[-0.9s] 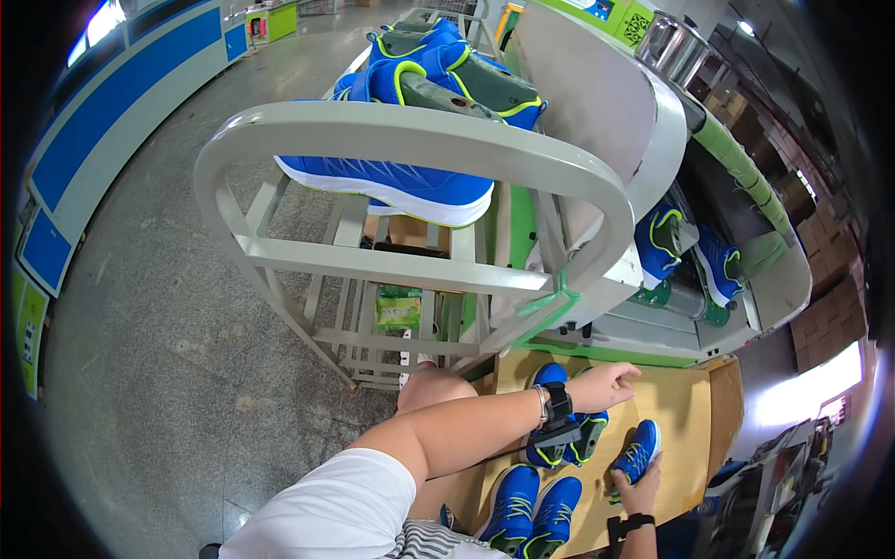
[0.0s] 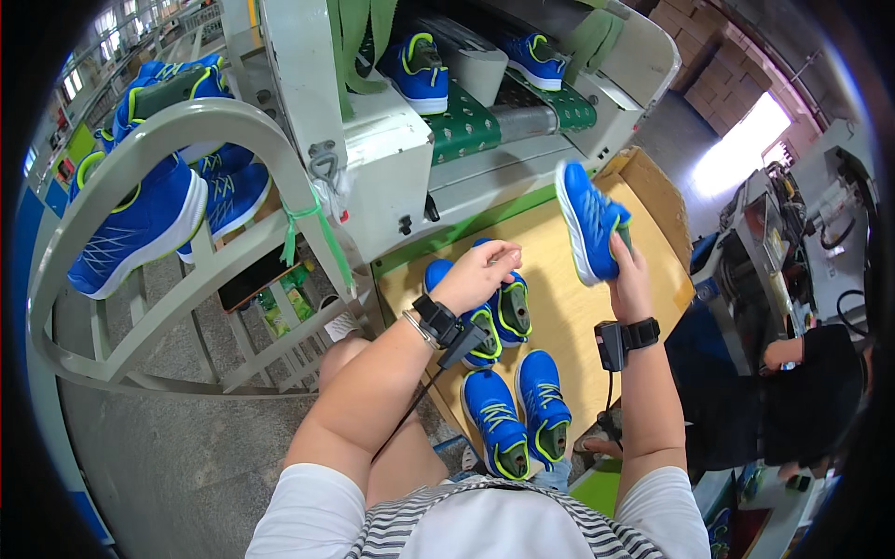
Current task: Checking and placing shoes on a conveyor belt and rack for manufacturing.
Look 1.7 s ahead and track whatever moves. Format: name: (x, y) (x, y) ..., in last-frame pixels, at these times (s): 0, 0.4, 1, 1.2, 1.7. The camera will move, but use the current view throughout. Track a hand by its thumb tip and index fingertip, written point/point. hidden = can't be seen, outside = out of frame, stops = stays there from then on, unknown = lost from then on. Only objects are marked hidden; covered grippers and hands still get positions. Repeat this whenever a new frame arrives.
blue sneaker with lime trim: (590, 224) (463, 140) (460, 126) (453, 118) (490, 90)
blue sneaker with lime trim: (509, 299) (509, 299) (578, 209) (604, 91) (595, 71)
left hand: (517, 255)/(520, 252) (477, 202)/(503, 211) (465, 190)/(491, 185) (466, 188)/(488, 173) (521, 186)/(533, 162)
right hand: (613, 237)/(603, 228) (513, 168)/(524, 140) (619, 230)/(613, 214) (630, 101)/(641, 83) (647, 228)/(673, 223)

